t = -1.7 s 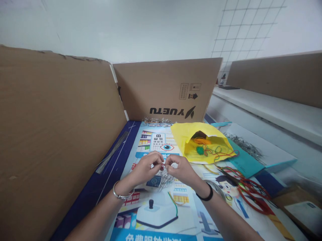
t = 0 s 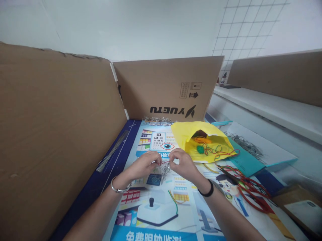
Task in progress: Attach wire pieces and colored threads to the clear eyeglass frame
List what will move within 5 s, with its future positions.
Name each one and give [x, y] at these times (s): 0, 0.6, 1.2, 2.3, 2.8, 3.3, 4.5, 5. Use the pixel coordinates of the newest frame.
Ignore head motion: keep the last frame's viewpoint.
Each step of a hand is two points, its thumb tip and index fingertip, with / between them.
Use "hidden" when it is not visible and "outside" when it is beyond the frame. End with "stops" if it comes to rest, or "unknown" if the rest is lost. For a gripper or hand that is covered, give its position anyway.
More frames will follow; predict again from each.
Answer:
clear wire eyeglass frame: [164, 171] [163, 171] [162, 161] [168, 173] [174, 177] [169, 171] stops
short green and yellow threads: [175, 202] [175, 202] [175, 202] [175, 202] [185, 190] [184, 193] [203, 167] [197, 165]
left hand: [156, 164]/[160, 166] [162, 165]/[159, 168] [158, 159]/[160, 161] [161, 177]/[164, 180] [166, 183]/[166, 188] [181, 191]/[180, 192] [198, 163]/[197, 162] [197, 166]/[193, 163]
right hand: [173, 163]/[172, 164] [173, 161]/[171, 163] [174, 156]/[171, 153] [184, 204]/[180, 207] [189, 190]/[187, 191] [187, 194]/[185, 194] [206, 168]/[199, 173] [198, 168]/[197, 174]

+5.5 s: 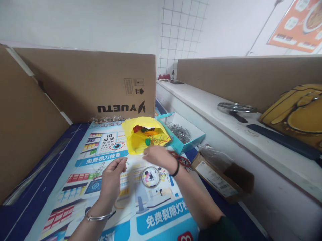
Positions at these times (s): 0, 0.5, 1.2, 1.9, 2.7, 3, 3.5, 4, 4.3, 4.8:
long red and yellow threads: [159, 142] [162, 145] [154, 152] [138, 157] [135, 158] [135, 158] [134, 160] [131, 161] [129, 160] [133, 161]
left hand: [126, 159]/[127, 163] [125, 159]/[125, 162] [126, 159]/[127, 163] [133, 163]/[134, 164] [130, 163]/[131, 160] [130, 163]/[131, 161] [128, 162]/[128, 162] [124, 162]/[125, 163] [123, 162]/[123, 164] [119, 157]/[122, 154]
right hand: [147, 157]/[148, 158] [167, 153]/[167, 152] [158, 148]/[159, 150] [135, 161]/[136, 162] [137, 163]/[134, 165] [136, 164]/[134, 166] [137, 162]/[132, 162] [130, 167]/[127, 159] [130, 162]/[128, 162] [133, 161]/[133, 163]

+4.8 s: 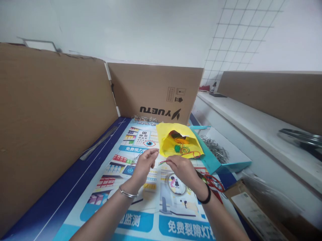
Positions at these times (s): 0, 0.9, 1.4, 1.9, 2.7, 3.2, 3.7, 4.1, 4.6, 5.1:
short green and yellow threads: [163, 163] [163, 167] [167, 166] [168, 168] [168, 168] [169, 170] [171, 174] [171, 174] [171, 174] [172, 170]
long red and yellow threads: [166, 161] [165, 167] [177, 167] [179, 164] [178, 163] stops
red-handled scissors: [209, 183] [209, 183] [209, 183] [204, 181] [206, 185] [185, 199] [182, 191] [180, 191] [180, 190] [181, 185]
left hand: [159, 153]/[159, 151] [166, 169]/[167, 171] [167, 166]/[163, 171] [168, 167]/[165, 173] [169, 169]/[165, 175] [170, 169]/[166, 174] [172, 173]/[169, 179] [172, 173]/[168, 179] [170, 173]/[167, 179] [172, 168]/[169, 176]
right hand: [167, 161]/[166, 163] [167, 165]/[166, 169] [181, 159]/[178, 161] [214, 187]/[206, 179] [203, 187]/[199, 174] [176, 197]/[175, 198] [173, 190]/[173, 190] [172, 189]/[173, 189] [171, 186]/[174, 190] [173, 181]/[170, 186]

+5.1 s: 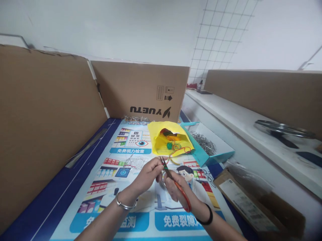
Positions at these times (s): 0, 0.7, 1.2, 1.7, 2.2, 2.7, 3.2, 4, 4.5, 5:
short green and yellow threads: [165, 167] [165, 169] [164, 169] [163, 168] [164, 169] [163, 169] [164, 170] [167, 170] [167, 171] [154, 157]
long red and yellow threads: [170, 157] [172, 158] [172, 158] [171, 162] [167, 168] [165, 169] [166, 172] [168, 177] [168, 178] [161, 159]
red-handled scissors: [173, 180] [175, 181] [175, 180] [177, 174] [178, 169] [178, 169] [177, 169] [179, 171] [179, 172] [176, 176]
left hand: [164, 165]/[161, 173] [163, 166]/[161, 175] [163, 169]/[162, 176] [162, 165]/[161, 172] [162, 163]/[162, 170] [161, 164]/[161, 170] [163, 165]/[163, 172] [168, 168]/[168, 177] [170, 170]/[167, 178] [154, 155]/[155, 159]
right hand: [166, 178]/[163, 183] [168, 179]/[166, 185] [169, 177]/[169, 186] unknown

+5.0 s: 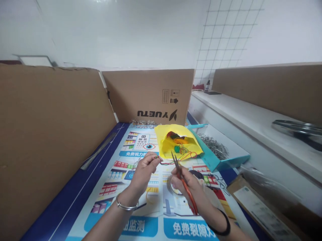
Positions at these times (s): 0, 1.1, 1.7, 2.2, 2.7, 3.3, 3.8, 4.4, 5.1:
short green and yellow threads: [161, 161] [167, 164] [167, 168] [165, 169] [164, 171] [165, 172] [166, 173] [166, 175] [169, 173]
long red and yellow threads: [168, 163] [179, 162] [180, 162] [180, 163] [181, 165] [169, 184] [167, 187] [167, 187] [169, 180]
red-handled scissors: [183, 181] [176, 188] [176, 187] [174, 188] [177, 191] [188, 178] [179, 179] [177, 178] [184, 173]
left hand: [160, 159]/[162, 162] [164, 163]/[166, 164] [164, 164]/[165, 168] [162, 165]/[163, 171] [162, 165]/[162, 171] [162, 167]/[162, 173] [162, 166]/[162, 172] [163, 168]/[163, 173] [169, 168]/[170, 171]
right hand: [172, 177]/[173, 176] [168, 181]/[166, 187] [170, 181]/[169, 190] [172, 180]/[165, 189] [177, 177]/[170, 192] [188, 165]/[179, 177] [165, 177]/[170, 169] [166, 177]/[169, 170] [174, 171]/[176, 163]

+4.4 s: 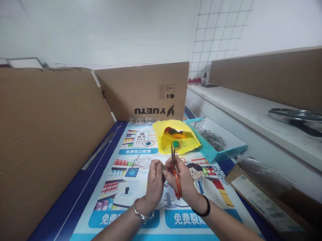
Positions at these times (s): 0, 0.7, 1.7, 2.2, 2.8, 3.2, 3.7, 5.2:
short green and yellow threads: [164, 169] [167, 168] [168, 170] [158, 156] [164, 161] [162, 159] [164, 162] [162, 165]
long red and yellow threads: [166, 181] [168, 174] [171, 176] [177, 159] [180, 159] [180, 159] [180, 159] [176, 159]
red-handled scissors: [175, 171] [181, 166] [180, 164] [173, 186] stops
left hand: [161, 163]/[162, 168] [167, 162]/[168, 166] [169, 170]/[167, 170] [156, 154]/[156, 154] [163, 160]/[162, 160] [160, 157]/[160, 157] [164, 161]/[164, 163] [158, 161]/[160, 164]
right hand: [164, 171]/[167, 164] [172, 165]/[173, 158] [169, 163]/[172, 158] [166, 183]/[164, 191] [168, 176]/[164, 184] [167, 178]/[163, 186] [168, 177]/[165, 184] [166, 180]/[163, 185]

